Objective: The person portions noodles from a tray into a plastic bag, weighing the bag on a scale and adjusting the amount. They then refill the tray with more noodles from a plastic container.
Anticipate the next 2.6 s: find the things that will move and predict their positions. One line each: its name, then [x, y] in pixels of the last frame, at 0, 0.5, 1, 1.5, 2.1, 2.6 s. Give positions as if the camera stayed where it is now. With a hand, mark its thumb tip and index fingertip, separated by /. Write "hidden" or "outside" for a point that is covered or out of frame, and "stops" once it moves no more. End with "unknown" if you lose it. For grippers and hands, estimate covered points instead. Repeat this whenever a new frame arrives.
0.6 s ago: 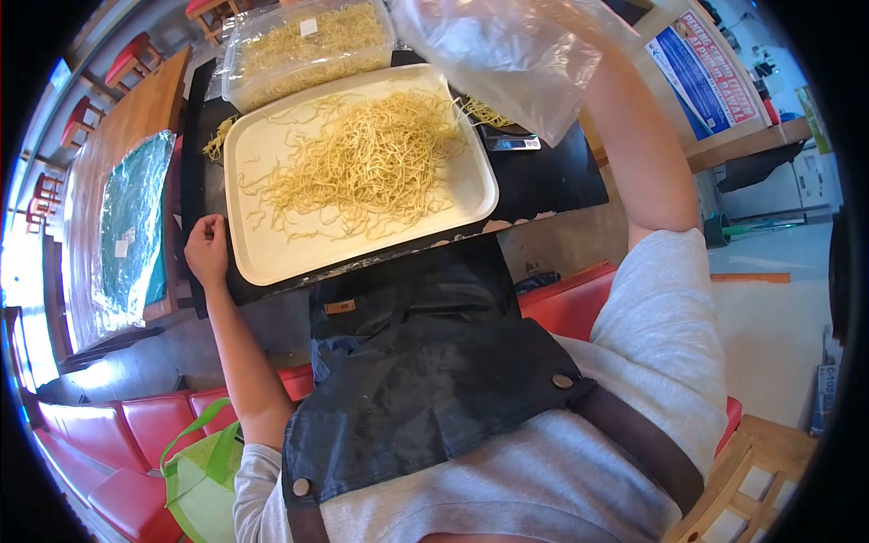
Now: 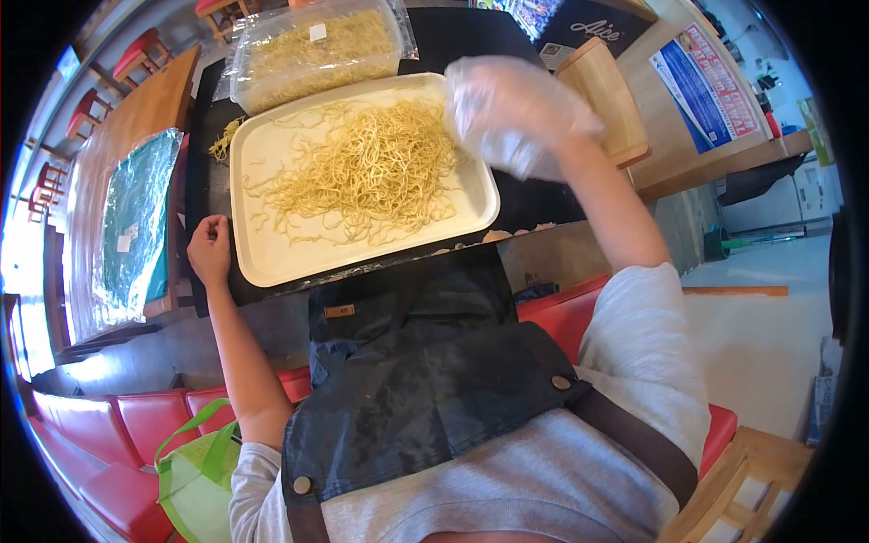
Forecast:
small bunch of yellow noodles: hidden hidden [541, 48] [551, 49] [573, 14] [458, 63]
right hand: [466, 105]/[464, 91] [514, 77]/[514, 73] [583, 31]/[568, 19] [592, 23]/[586, 19] outside [536, 11]/[524, 9]

